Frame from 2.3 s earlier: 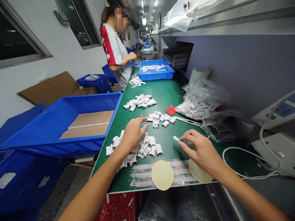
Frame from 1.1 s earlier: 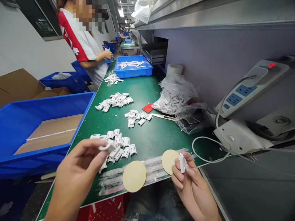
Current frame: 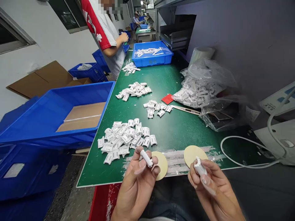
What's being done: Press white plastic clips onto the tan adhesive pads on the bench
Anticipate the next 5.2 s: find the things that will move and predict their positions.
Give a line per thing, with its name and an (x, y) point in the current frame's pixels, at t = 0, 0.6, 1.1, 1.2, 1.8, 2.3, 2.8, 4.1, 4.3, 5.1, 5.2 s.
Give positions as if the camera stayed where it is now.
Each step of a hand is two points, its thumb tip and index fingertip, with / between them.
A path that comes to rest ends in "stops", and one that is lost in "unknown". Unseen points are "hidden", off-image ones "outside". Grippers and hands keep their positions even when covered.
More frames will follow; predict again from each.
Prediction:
white plastic clip: (200, 168) (218, 167) (219, 164) (220, 165) (221, 169) (193, 158) (188, 152) (192, 169) (188, 153) (188, 155) (188, 157)
white plastic clip: (146, 158) (135, 158) (136, 160) (132, 160) (141, 162) (153, 162) (158, 159) (155, 172) (158, 159) stops
left hand: (145, 162)/(140, 149) (139, 161)/(134, 149) (140, 160)/(142, 147) (138, 160)/(138, 149) (143, 164)/(139, 159) (149, 164)/(153, 161) (152, 164)/(156, 163) (151, 165)/(155, 165) (151, 167)/(155, 166) (152, 166)/(157, 164) (152, 165)/(156, 164)
right hand: (203, 175)/(201, 165) (216, 173)/(213, 159) (222, 165)/(214, 162) (220, 166)/(213, 162) (217, 168)/(216, 164) (199, 160)/(194, 156) (195, 158)/(191, 156) (198, 160)/(194, 162) (197, 159)/(196, 164) (195, 161)/(191, 160) (195, 161)/(191, 159)

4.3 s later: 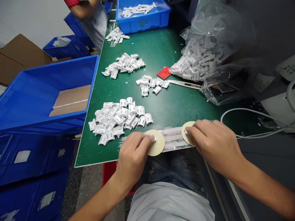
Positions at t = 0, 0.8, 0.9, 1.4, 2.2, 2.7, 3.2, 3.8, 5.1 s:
white plastic clip: (186, 131) (187, 133) (187, 136) (185, 128) (186, 135) (189, 147) (187, 146) (190, 147) (187, 130)
white plastic clip: (154, 139) (155, 139) (154, 140) (156, 133) (156, 141) (155, 153) (155, 150) (154, 152) (155, 135)
right hand: (195, 137)/(195, 142) (194, 139)/(189, 138) (194, 138)/(189, 138) (193, 139)/(189, 137) (194, 139)/(189, 138) (195, 139)/(189, 138) (196, 140)/(190, 139) (197, 138)/(190, 138) (197, 137)/(191, 141)

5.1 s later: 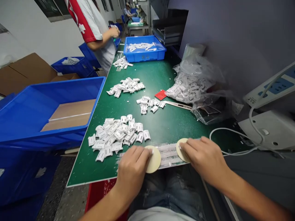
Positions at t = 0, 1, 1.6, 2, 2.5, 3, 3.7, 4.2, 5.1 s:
white plastic clip: (180, 147) (206, 150) (183, 150) (181, 157) (180, 147) (183, 160) (180, 144) (182, 161) (182, 152)
white plastic clip: (152, 152) (135, 155) (150, 153) (151, 160) (153, 149) (151, 166) (152, 148) (150, 166) (152, 157)
left hand: (147, 159)/(149, 163) (134, 161)/(136, 153) (146, 152)/(150, 148) (146, 163)/(151, 160) (146, 161)/(151, 160) (147, 163)/(152, 162) (145, 161)/(149, 161) (147, 161)/(151, 161) (148, 161)/(152, 161)
right hand: (190, 154)/(185, 158) (204, 154)/(199, 144) (187, 154)/(182, 149) (190, 158)/(183, 154) (192, 155)/(186, 156) (191, 153)/(185, 156) (190, 154)/(186, 157) (190, 155)/(182, 156) (190, 153)/(185, 157)

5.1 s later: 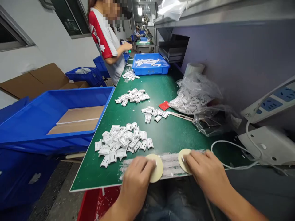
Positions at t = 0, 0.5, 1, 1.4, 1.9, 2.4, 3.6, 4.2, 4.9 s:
white plastic clip: (183, 158) (189, 180) (199, 166) (199, 161) (199, 157) (188, 166) (189, 157) (189, 134) (189, 141)
white plastic clip: (154, 162) (151, 181) (153, 175) (148, 172) (138, 157) (152, 173) (157, 166) hidden hidden
left hand: (151, 166)/(154, 166) (147, 179)/(153, 178) (153, 173)/(149, 171) (148, 173)/(148, 167) (138, 161)/(136, 152) (150, 176)/(155, 175) (150, 158)/(153, 157) (148, 157)/(151, 155) (146, 163)/(151, 159)
right hand: (191, 160)/(186, 164) (202, 173)/(190, 174) (197, 166)/(191, 161) (199, 161)/(193, 159) (200, 160)/(198, 150) (191, 167)/(184, 165) (187, 151)/(186, 152) (187, 155)/(186, 155) (188, 150)/(188, 150)

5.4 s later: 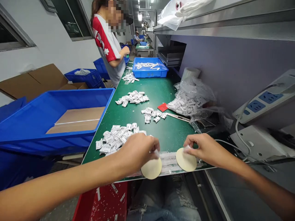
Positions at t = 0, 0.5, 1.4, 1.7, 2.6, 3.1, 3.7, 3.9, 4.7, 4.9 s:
white plastic clip: (187, 149) (189, 139) (182, 144) (159, 142) (148, 146) (148, 146) hidden hidden hidden hidden
white plastic clip: (156, 153) (151, 140) (142, 115) hidden hidden hidden hidden hidden hidden hidden
white plastic clip: (157, 119) (157, 119) (157, 119) (157, 119) (157, 119) (161, 125) (181, 151) (185, 159) (208, 179) (206, 175)
left hand: (151, 153)/(153, 150) (146, 161)/(150, 158) (142, 120)/(142, 118) (138, 120)/(138, 122) (140, 123)/(139, 122) (143, 135)/(150, 133) (144, 141)/(153, 140) (148, 145)/(153, 143) (146, 119)/(143, 116) (145, 115)/(142, 113)
right hand: (186, 152)/(187, 152) (186, 148)/(187, 151) (182, 142)/(182, 143) (160, 138)/(159, 139) (152, 139)/(151, 142) (163, 126)/(160, 124) (184, 157)/(180, 147) (188, 164)/(184, 153) (216, 181)/(203, 167) unknown

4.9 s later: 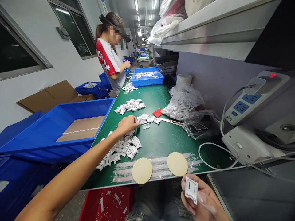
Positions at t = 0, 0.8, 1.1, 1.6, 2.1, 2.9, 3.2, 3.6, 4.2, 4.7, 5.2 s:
white plastic clip: (188, 179) (181, 164) (172, 159) (172, 168) (168, 151) (172, 163) (171, 162) (171, 160) (171, 162) (170, 155) (171, 165)
white plastic clip: (138, 122) (127, 156) (142, 166) (142, 178) (145, 163) (144, 168) (144, 166) (145, 162) (143, 166) (145, 158) (142, 171)
left hand: (140, 123)/(138, 121) (128, 155)/(132, 152) (137, 168)/(143, 164) (140, 171)/(144, 169) (138, 168)/(141, 167) (139, 169)/(143, 167) (138, 168)/(143, 167) (140, 168)/(142, 170) (138, 167)/(142, 168) stops

